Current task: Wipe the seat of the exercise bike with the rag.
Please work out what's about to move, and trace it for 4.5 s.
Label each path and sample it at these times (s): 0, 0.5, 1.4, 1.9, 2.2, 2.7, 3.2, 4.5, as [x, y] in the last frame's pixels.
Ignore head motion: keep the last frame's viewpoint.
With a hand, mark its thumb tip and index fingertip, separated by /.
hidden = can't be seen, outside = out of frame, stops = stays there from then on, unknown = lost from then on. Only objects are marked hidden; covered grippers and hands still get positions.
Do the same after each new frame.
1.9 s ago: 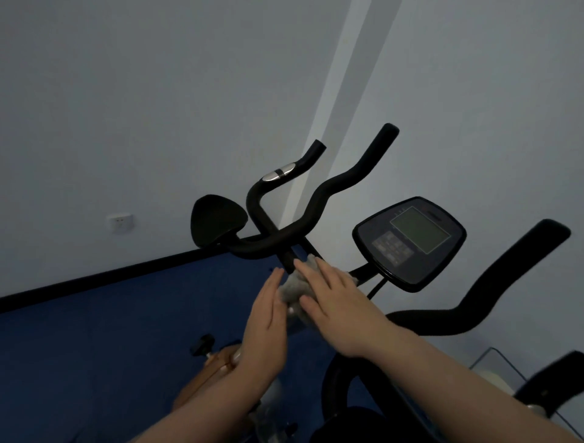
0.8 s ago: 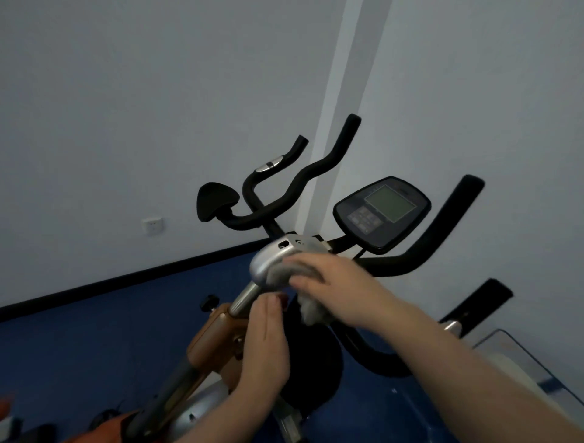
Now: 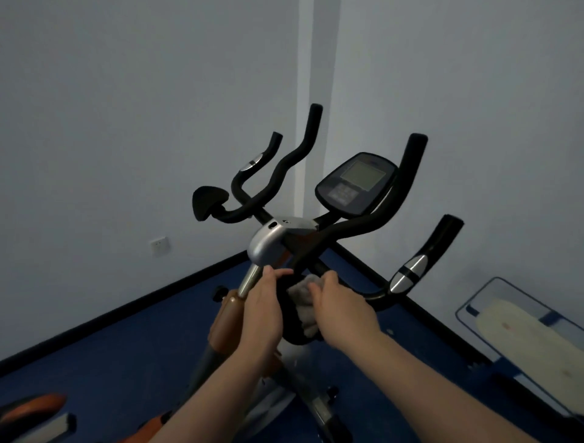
grey cleaning rag: [306, 301] [308, 306] [309, 314] [306, 304] [307, 305] [298, 302] [301, 305] [338, 292]
left hand: [263, 265]/[295, 269] [290, 270]/[298, 287] [290, 272]/[288, 290] [276, 283]/[283, 295] [274, 283]/[282, 303] [269, 289]/[280, 293] [264, 282]/[275, 291] [300, 264]/[306, 264]
right hand: [311, 280]/[319, 288] [317, 286]/[325, 288] [322, 290]/[333, 293] [302, 275]/[290, 269] [298, 282]/[283, 271] [280, 279]/[269, 279] [300, 284]/[304, 279] [322, 278]/[336, 276]

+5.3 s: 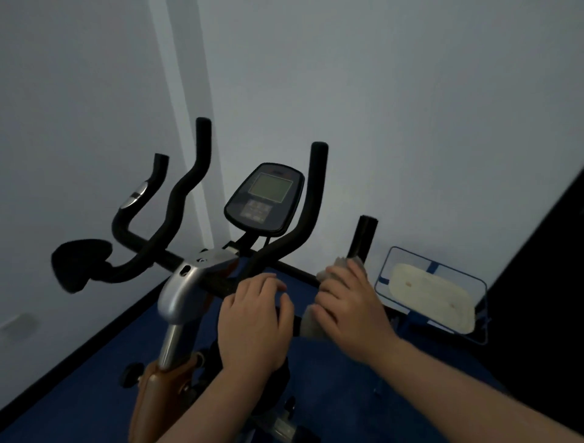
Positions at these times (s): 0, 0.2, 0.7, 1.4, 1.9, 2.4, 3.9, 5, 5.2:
grey cleaning rag: [327, 294] [343, 263] [354, 240] [358, 232] [300, 303] hidden [231, 284] [265, 243] [241, 284]
left hand: [283, 297]/[283, 290] [283, 301]/[285, 297] [287, 302]/[289, 299] [286, 299]/[287, 297] [279, 294]/[280, 293] [257, 295]/[262, 291] [217, 316]/[216, 310] [219, 321]/[224, 320] [221, 319]/[227, 317]
right hand: [312, 301]/[321, 308] [341, 250]/[345, 255] [353, 228]/[378, 218] [343, 258]/[344, 243] [297, 311]/[303, 311] [280, 329]/[267, 298] [227, 295]/[232, 277] [256, 238]/[249, 232] [247, 293]/[230, 279]

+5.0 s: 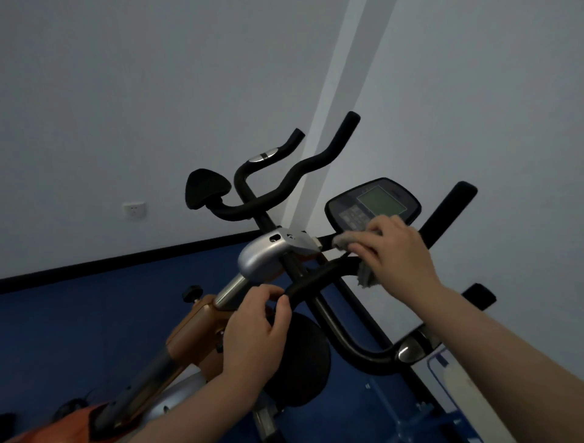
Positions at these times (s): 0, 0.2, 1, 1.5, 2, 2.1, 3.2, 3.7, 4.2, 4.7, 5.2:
grey cleaning rag: [358, 254] [316, 277] [448, 184] [440, 201] [447, 198] [431, 217] [425, 238] [425, 201] [424, 204] [440, 195] [445, 226]
left hand: [285, 298]/[289, 300] [287, 298]/[293, 299] [335, 259]/[338, 266] [344, 257]/[349, 263] [353, 256]/[355, 258] [355, 253]/[354, 259] [358, 250]/[352, 262] [352, 258]/[354, 260] [351, 262]/[358, 254] [364, 249]/[352, 261] [348, 261]/[356, 252]
right hand: [351, 245]/[347, 235] [317, 289]/[309, 268] [454, 182]/[458, 169] [449, 194]/[446, 189] [464, 191]/[459, 186] [432, 220]/[430, 212] [440, 230]/[448, 212] [432, 196]/[424, 199] [433, 197]/[427, 199] [437, 208]/[434, 197] [457, 223]/[473, 206]

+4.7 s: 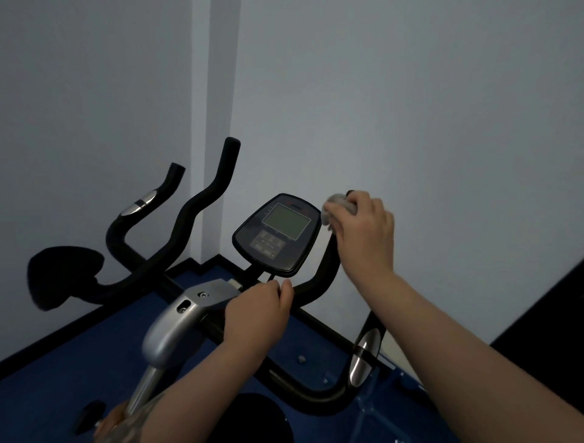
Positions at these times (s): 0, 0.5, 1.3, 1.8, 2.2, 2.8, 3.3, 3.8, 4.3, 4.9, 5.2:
grey cleaning rag: [336, 208] [348, 234] [334, 208] [321, 245] [332, 258] [279, 292] [227, 342] [227, 339] [221, 352] [223, 330] [225, 327]
left hand: [285, 280]/[277, 295] [273, 297]/[278, 284] [279, 292]/[282, 282] [279, 288]/[278, 297] [261, 292]/[263, 312] [219, 367]/[230, 345] [192, 391]/[219, 387] [189, 393]/[219, 390] [194, 393]/[219, 395] [196, 398]/[218, 387] [195, 397]/[219, 388]
right hand: [337, 220]/[332, 211] [356, 229]/[364, 209] [339, 213]/[338, 196] [330, 234]/[325, 234] [339, 239]/[333, 246] [278, 298]/[274, 296] [222, 348]/[216, 346] [220, 346]/[217, 345] [216, 362]/[213, 359] [226, 324]/[216, 329] [229, 323]/[221, 327]

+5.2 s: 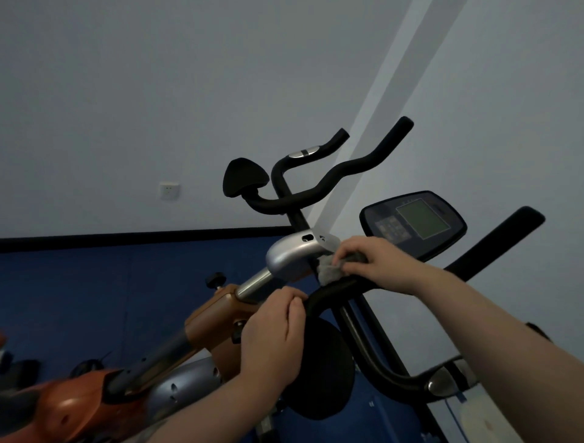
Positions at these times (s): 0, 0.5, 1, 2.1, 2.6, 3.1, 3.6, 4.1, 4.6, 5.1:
grey cleaning rag: [334, 267] [324, 268] [313, 261] [349, 323] [398, 368] [419, 373] outside outside outside outside
left hand: [296, 297]/[312, 304] [299, 296]/[313, 304] [295, 296]/[310, 302] [327, 297]/[332, 293] [313, 300]/[324, 301] [313, 300]/[321, 305] [338, 416]/[349, 377] outside outside outside
right hand: [338, 267]/[332, 265] [329, 268]/[328, 264] [314, 250]/[308, 250] [353, 318]/[339, 308] [397, 403]/[380, 398] [423, 395]/[418, 377] [403, 437]/[364, 416] outside outside outside

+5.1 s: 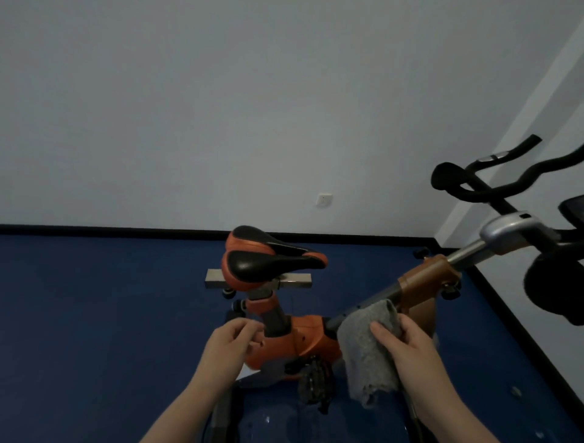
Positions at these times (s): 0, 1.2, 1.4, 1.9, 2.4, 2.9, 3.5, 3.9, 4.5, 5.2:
grey cleaning rag: [369, 350] [257, 251] [252, 252] [251, 252] [253, 247] [260, 242] [257, 247] [275, 247] [297, 249] [294, 249]
left hand: [253, 322]/[265, 332] [229, 239]/[237, 240] [237, 241]/[243, 244] [230, 245]/[234, 246] [217, 250]/[226, 248] [216, 245]/[224, 243] [235, 229]/[253, 225] [245, 241]/[253, 224] [247, 241]/[243, 219] [247, 242]/[239, 221]
right hand: [371, 319]/[368, 314] [236, 264]/[238, 251] [252, 253]/[250, 246] [233, 260]/[243, 243] [239, 249]/[254, 235] [249, 241]/[266, 225] [235, 244]/[259, 236] [260, 246]/[280, 234] [286, 249]/[287, 236] [294, 245]/[295, 245]

